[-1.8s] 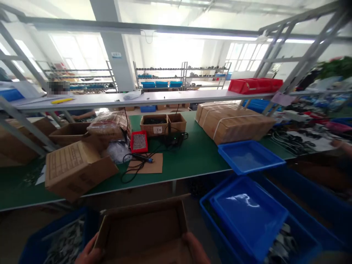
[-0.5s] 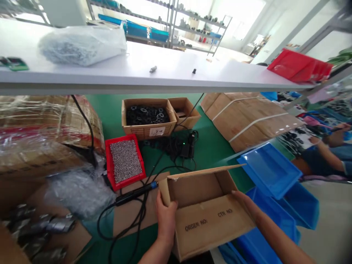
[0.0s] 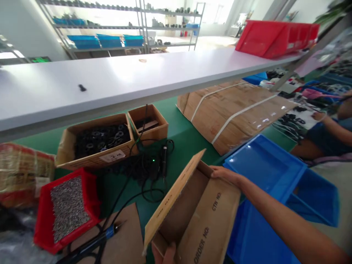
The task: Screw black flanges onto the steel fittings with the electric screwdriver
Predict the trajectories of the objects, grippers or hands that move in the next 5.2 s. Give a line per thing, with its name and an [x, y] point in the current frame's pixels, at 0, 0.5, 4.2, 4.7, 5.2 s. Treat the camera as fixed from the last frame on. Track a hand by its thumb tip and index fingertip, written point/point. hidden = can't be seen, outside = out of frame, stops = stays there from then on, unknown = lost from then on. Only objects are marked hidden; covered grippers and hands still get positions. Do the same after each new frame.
open cardboard box with printed flaps: [193, 213] [216, 182] [236, 180] [240, 178] [245, 176]
shallow blue plastic tray: [265, 167] [265, 167] [176, 221] [189, 219] [231, 246]
right hand: [213, 175]/[205, 171] [244, 154]/[239, 148] [238, 218]/[240, 220] unknown

